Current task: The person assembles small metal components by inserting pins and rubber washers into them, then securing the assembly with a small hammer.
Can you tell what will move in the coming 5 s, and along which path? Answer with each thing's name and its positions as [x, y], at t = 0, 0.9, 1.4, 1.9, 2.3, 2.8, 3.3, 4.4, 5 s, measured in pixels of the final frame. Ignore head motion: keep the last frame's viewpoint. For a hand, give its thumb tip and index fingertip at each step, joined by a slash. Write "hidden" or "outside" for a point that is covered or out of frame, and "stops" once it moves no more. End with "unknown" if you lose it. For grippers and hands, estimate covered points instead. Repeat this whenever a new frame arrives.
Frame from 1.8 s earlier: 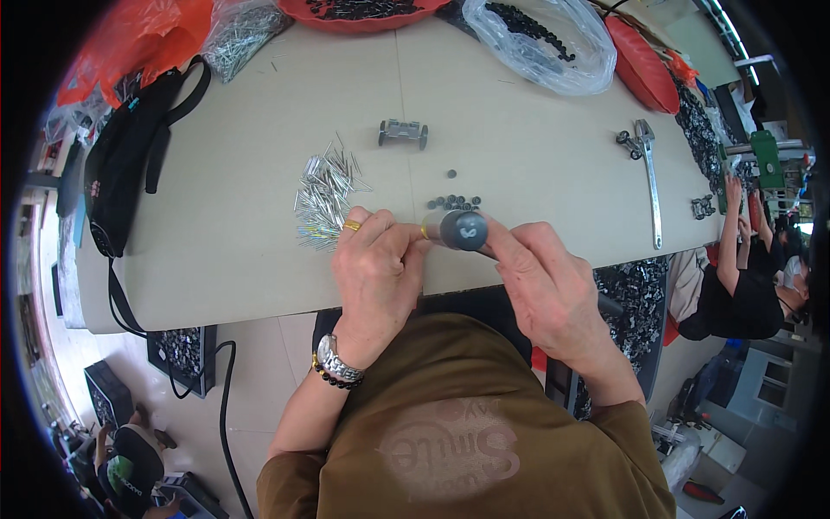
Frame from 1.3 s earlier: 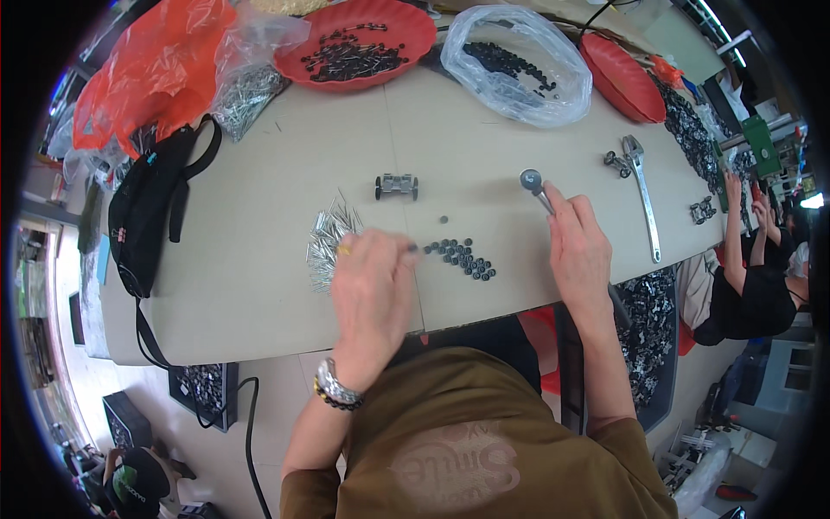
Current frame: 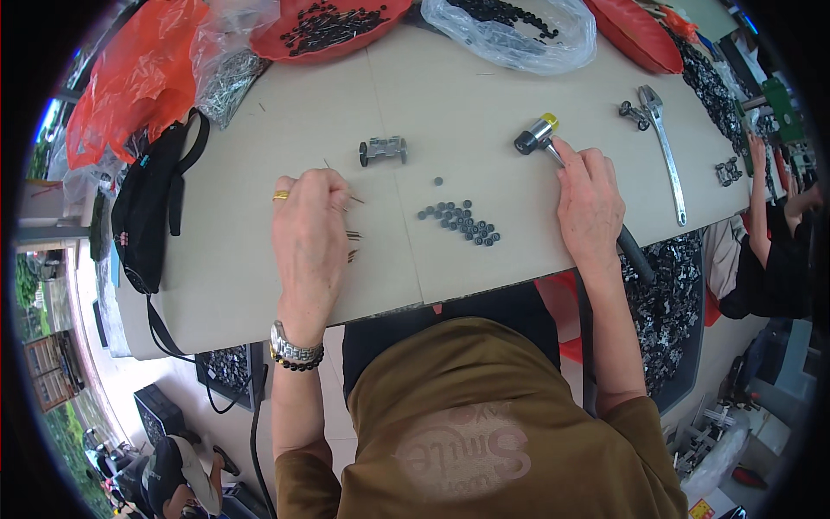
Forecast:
small hammer with yellow and black head: [586, 195] [584, 193] [582, 195] [586, 193] [581, 178] stops
metal axle pin with small black wheels: hidden [419, 214] [415, 216] [420, 213] hidden hidden hidden hidden [424, 239]
left hand: [341, 192]/[342, 196] [412, 208]/[409, 203] [404, 211]/[402, 211] [412, 207]/[410, 207] [437, 242]/[438, 231] [455, 233]/[445, 232] [458, 230]/[448, 229] [407, 256]/[416, 233] [410, 250]/[414, 240]
right hand: [563, 175]/[559, 142] [562, 173]/[555, 144] [560, 170]/[554, 144] [566, 177]/[558, 142] [561, 168]/[558, 138] [477, 185]/[475, 177] [486, 209]/[483, 201] [457, 273]/[452, 257] [439, 240]/[434, 229]

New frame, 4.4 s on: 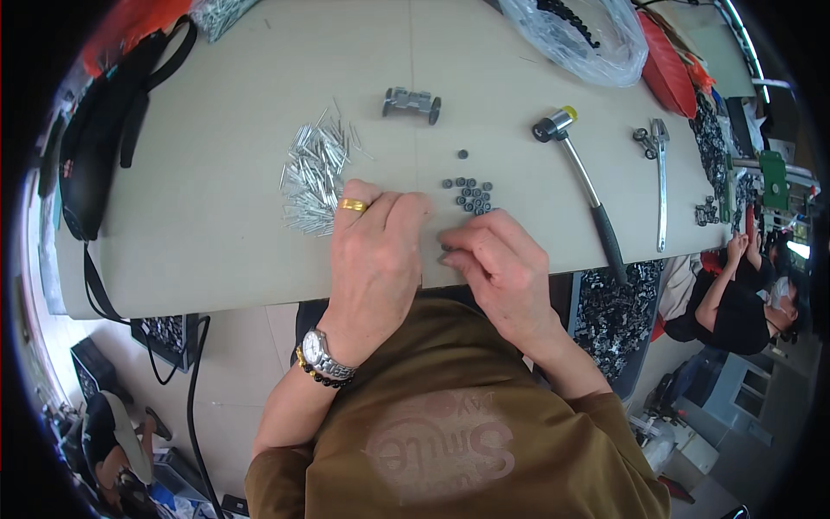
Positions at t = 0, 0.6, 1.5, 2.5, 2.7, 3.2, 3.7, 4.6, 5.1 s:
small hammer with yellow and black head: [589, 191] [589, 191] [589, 191] [589, 191] [589, 191] [589, 191] [589, 191] [591, 239] [545, 269]
left hand: [403, 231]/[422, 208] [408, 225]/[418, 214] [406, 222]/[419, 208] [407, 221]/[418, 215] [407, 223]/[419, 210] [404, 224]/[417, 209] [404, 224]/[414, 214] [420, 223]/[427, 213] [418, 222]/[424, 218]
right hand: [452, 257]/[455, 241] [450, 221]/[446, 208] [428, 225]/[440, 220] [430, 223]/[439, 217] [428, 222]/[438, 209] [422, 226]/[439, 213] [423, 233]/[436, 208] [571, 222]/[568, 175] [517, 264]/[503, 207]

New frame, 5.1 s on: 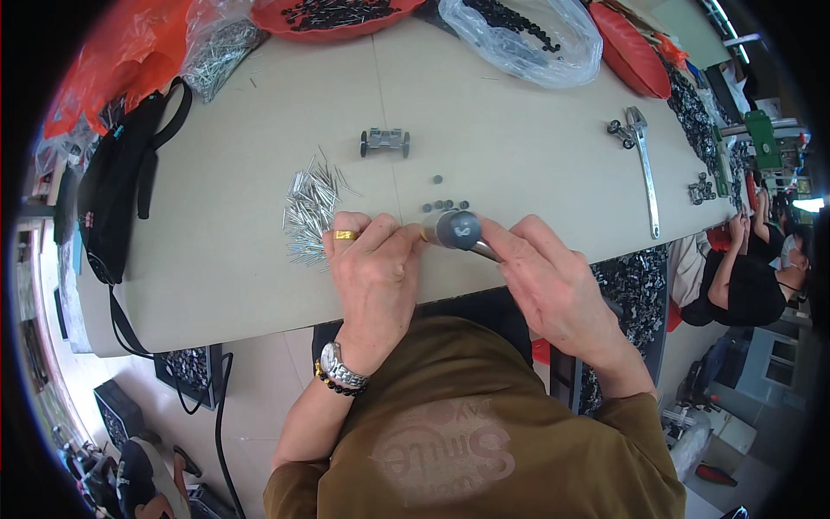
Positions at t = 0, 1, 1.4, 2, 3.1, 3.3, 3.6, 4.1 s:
small hammer with yellow and black head: [524, 269] [579, 201] stops
gray metal toy car chassis with wheels: [385, 141] [385, 141] [385, 141] [376, 161] [406, 247] [411, 253] [412, 261] [437, 282]
metal axle pin with small black wheels: [423, 235] [404, 194] [430, 155] [398, 152] [434, 242] [435, 249] [434, 256] [443, 263]
left hand: [409, 243]/[412, 239] [404, 188]/[411, 191] [372, 160]/[369, 152] [374, 165]/[361, 136] [433, 249]/[426, 227] [433, 256]/[436, 236] [435, 262]/[441, 240] [421, 262]/[439, 245]
right hand: [500, 269]/[476, 219] [493, 208]/[504, 176] [439, 169]/[453, 157] [406, 151]/[409, 147] [442, 242]/[452, 228] [446, 251]/[454, 239] [449, 258]/[452, 244] [446, 260]/[467, 251]

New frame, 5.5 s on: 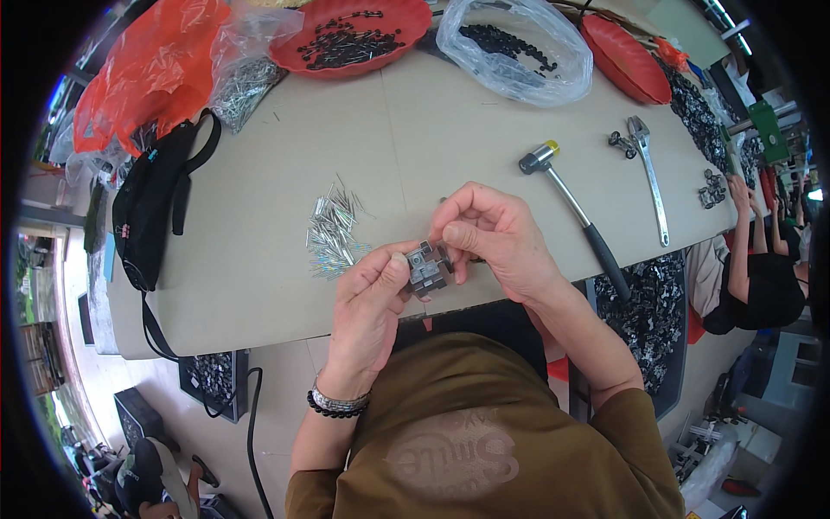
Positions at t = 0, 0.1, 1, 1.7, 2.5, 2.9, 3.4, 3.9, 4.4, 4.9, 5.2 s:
gray metal toy car chassis with wheels: [427, 267] [427, 269] [416, 261] [387, 181] [387, 163] stops
metal axle pin with small black wheels: [441, 243] [441, 243] [381, 145] hidden hidden hidden hidden hidden hidden hidden hidden
metal axle pin with small black wheels: hidden hidden hidden hidden [364, 280] [352, 277] [378, 269] [405, 260] [434, 251] stops
left hand: [395, 253]/[422, 241] [396, 252]/[424, 243] [422, 273]/[417, 237] [381, 171]/[372, 160] [358, 282]/[347, 279] [344, 275]/[337, 279] [324, 245]/[334, 249] [369, 237]/[383, 233] [428, 252]/[423, 249] stops
right hand: [441, 228]/[439, 223] [440, 229]/[437, 224] [396, 155]/[404, 144] [480, 193]/[482, 184] [512, 213]/[514, 204] [518, 221]/[518, 210] [456, 281]/[446, 223] [446, 322]/[434, 240] [531, 233]/[530, 190] [578, 214]/[583, 185] [574, 218]/[576, 190]

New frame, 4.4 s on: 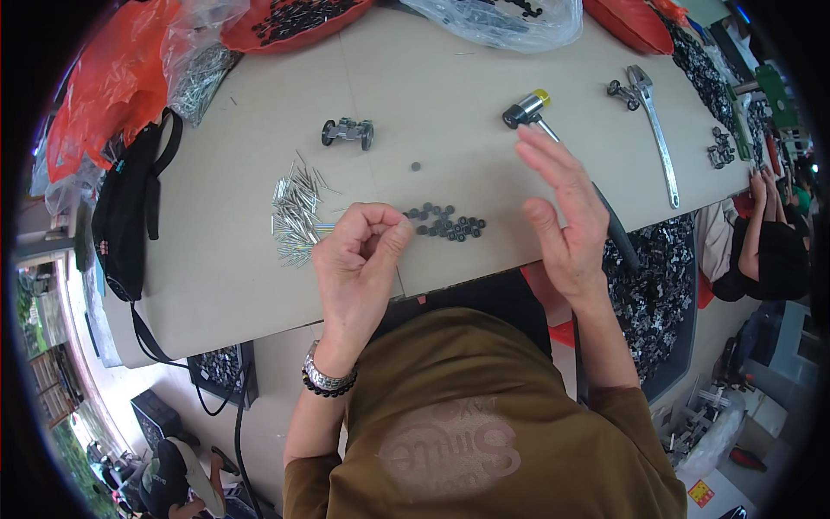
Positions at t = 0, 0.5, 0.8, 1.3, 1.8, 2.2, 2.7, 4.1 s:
left hand: [403, 226]/[398, 222] [409, 226]/[405, 223] [405, 224]/[401, 221] [401, 222]/[402, 224] [402, 229]/[419, 219] [377, 248]/[392, 237] [391, 245]/[396, 237] [389, 244]/[395, 235]
right hand: [520, 197]/[515, 147] [576, 173]/[580, 139] [572, 178]/[572, 145] [468, 237]/[469, 217] [439, 236]/[444, 227] [439, 236]/[440, 225] [429, 239]/[430, 233] [408, 242]/[411, 235]

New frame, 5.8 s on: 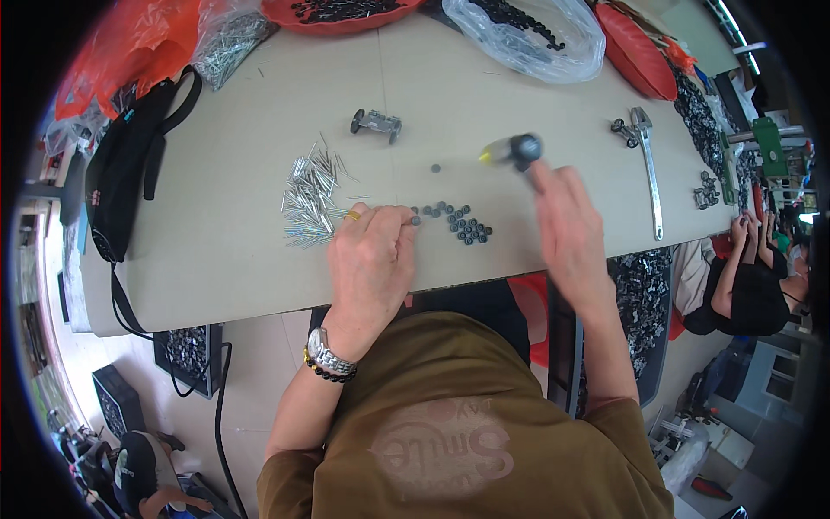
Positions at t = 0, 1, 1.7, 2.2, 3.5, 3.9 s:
small hammer with yellow and black head: [555, 211] [554, 201] [571, 205] [579, 205] stops
metal axle pin with small black wheels: [415, 222] [414, 221] [410, 223] [417, 222] [433, 242] [426, 235]
left hand: [405, 222]/[404, 221] [401, 223]/[404, 219] [415, 218]/[416, 222] [420, 219]/[419, 222] [414, 234]/[422, 228] [415, 235]/[420, 220]
right hand: [541, 203]/[530, 158] [540, 203]/[529, 150] [550, 181]/[550, 150] [492, 220]/[507, 186] [449, 250]/[469, 251] [439, 245]/[458, 240]

